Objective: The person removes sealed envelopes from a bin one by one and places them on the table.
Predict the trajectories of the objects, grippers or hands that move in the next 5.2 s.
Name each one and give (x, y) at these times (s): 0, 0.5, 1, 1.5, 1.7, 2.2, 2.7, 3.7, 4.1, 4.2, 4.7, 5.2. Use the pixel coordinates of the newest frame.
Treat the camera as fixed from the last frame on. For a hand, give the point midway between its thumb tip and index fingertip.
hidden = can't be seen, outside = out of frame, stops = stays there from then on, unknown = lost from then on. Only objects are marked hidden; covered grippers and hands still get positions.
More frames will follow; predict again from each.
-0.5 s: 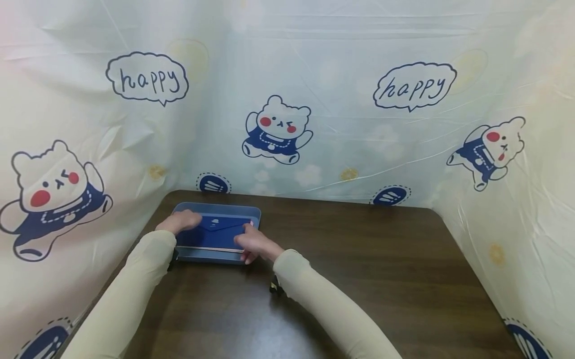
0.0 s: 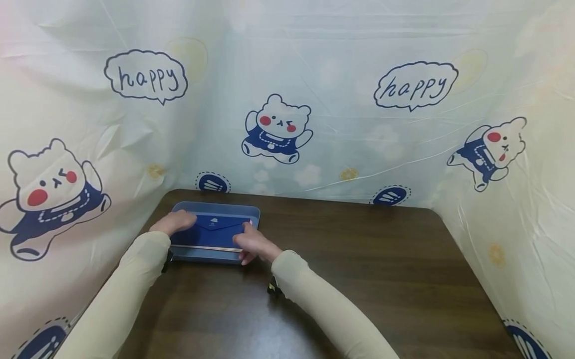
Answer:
dark blue envelope: (210, 231) (212, 231) (212, 229) (212, 229) (212, 229) (212, 227) (212, 223) (221, 221) (227, 222) (230, 222) (241, 219) (249, 219)
right hand: (229, 233) (229, 233) (229, 232) (231, 229) (233, 226) (237, 227) (239, 222) (247, 223) (254, 224) (257, 223) (268, 221) (276, 221)

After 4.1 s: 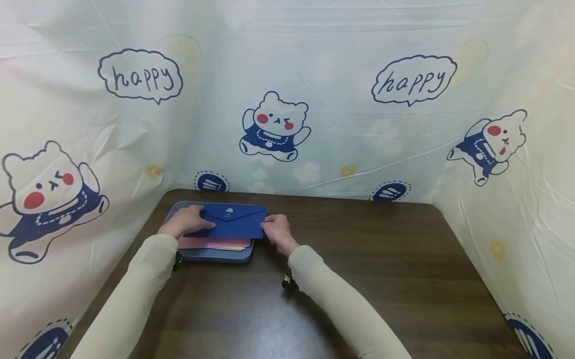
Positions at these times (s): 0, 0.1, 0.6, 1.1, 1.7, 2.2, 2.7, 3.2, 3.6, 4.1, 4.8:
dark blue envelope: (226, 221) (229, 221) (239, 218) (248, 217) (257, 216) (265, 212) (272, 211) (279, 208) (286, 209) (293, 211) (297, 213)
left hand: (197, 216) (199, 216) (209, 215) (218, 213) (225, 212) unknown
right hand: (253, 222) (256, 222) (267, 220) (275, 219) (283, 218) (291, 216) (298, 215) (306, 212) (311, 213) (318, 214) (322, 215)

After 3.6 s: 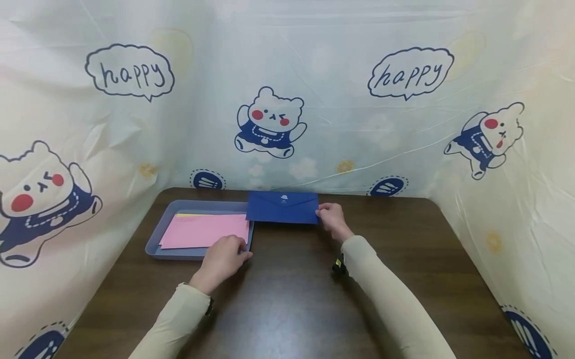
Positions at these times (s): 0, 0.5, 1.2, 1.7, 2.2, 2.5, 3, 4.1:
dark blue envelope: (283, 206) (290, 209) (294, 210) (292, 214) stops
right hand: (309, 210) (315, 211) (319, 212) (317, 214) (316, 214) (315, 214) (316, 217) (291, 234)

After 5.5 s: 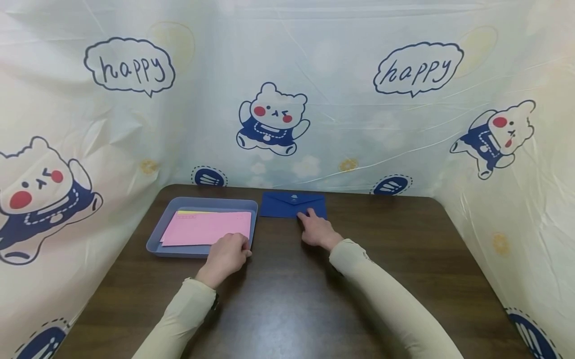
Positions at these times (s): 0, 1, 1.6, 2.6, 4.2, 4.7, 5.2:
right hand: (292, 223) (292, 221) (289, 218) (278, 214) (235, 215) (227, 221) (230, 222)

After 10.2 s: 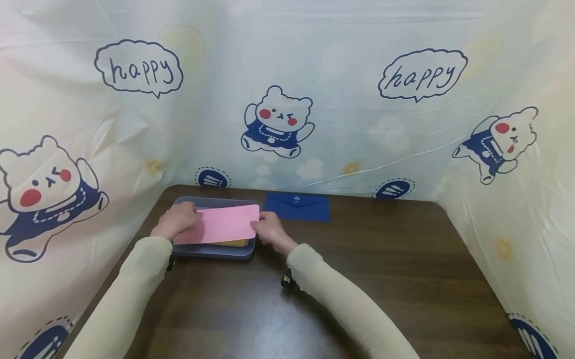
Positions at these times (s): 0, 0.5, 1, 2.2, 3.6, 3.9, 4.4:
pink envelope: (220, 224) (225, 222) (232, 222) (247, 223) (270, 226) (274, 227) (281, 229)
left hand: (188, 218) (209, 223) (234, 248) (242, 255) stops
right hand: (242, 222) (249, 222) (255, 222) (270, 224) (295, 231) (299, 232) (305, 234)

